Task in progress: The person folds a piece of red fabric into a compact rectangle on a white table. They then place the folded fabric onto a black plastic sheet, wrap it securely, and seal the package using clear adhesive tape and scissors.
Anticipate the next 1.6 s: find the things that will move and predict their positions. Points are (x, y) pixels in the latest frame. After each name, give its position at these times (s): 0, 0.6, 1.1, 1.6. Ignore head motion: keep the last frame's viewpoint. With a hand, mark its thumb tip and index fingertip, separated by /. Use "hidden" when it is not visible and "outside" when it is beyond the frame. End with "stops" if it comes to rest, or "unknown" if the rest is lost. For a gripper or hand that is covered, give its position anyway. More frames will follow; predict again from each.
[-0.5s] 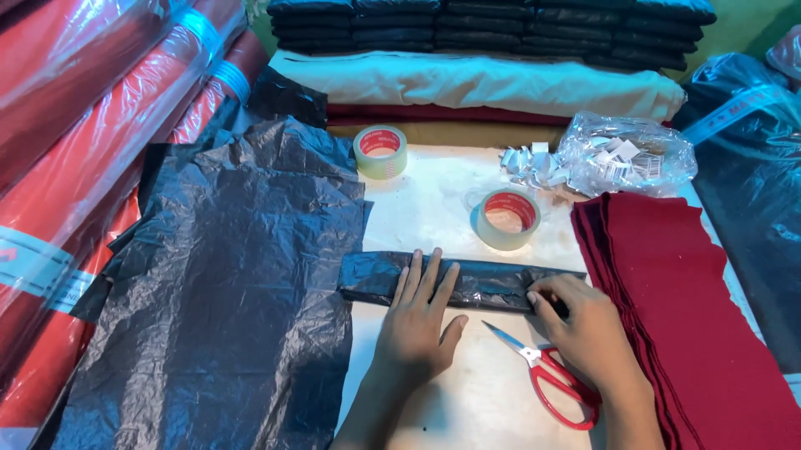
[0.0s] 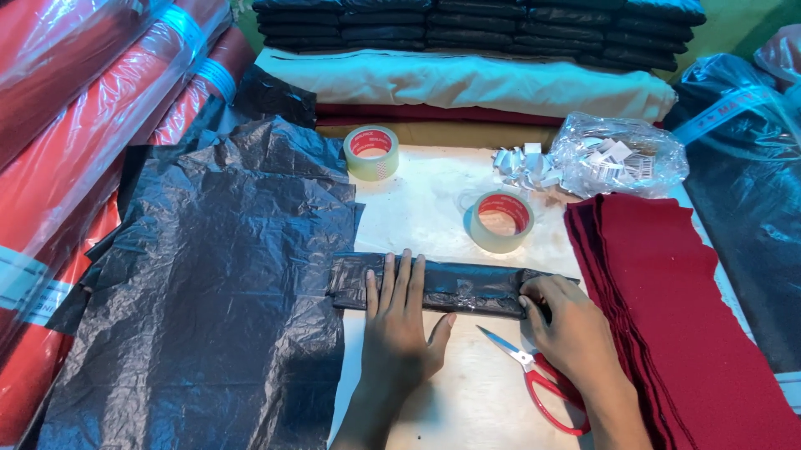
left hand: (454, 316)/(422, 255) (452, 316)/(429, 262) (490, 341)/(480, 283) (484, 298)/(487, 268)
right hand: (526, 304)/(527, 295) (529, 328)/(521, 289) (538, 322)/(526, 308) (532, 334)/(534, 331)

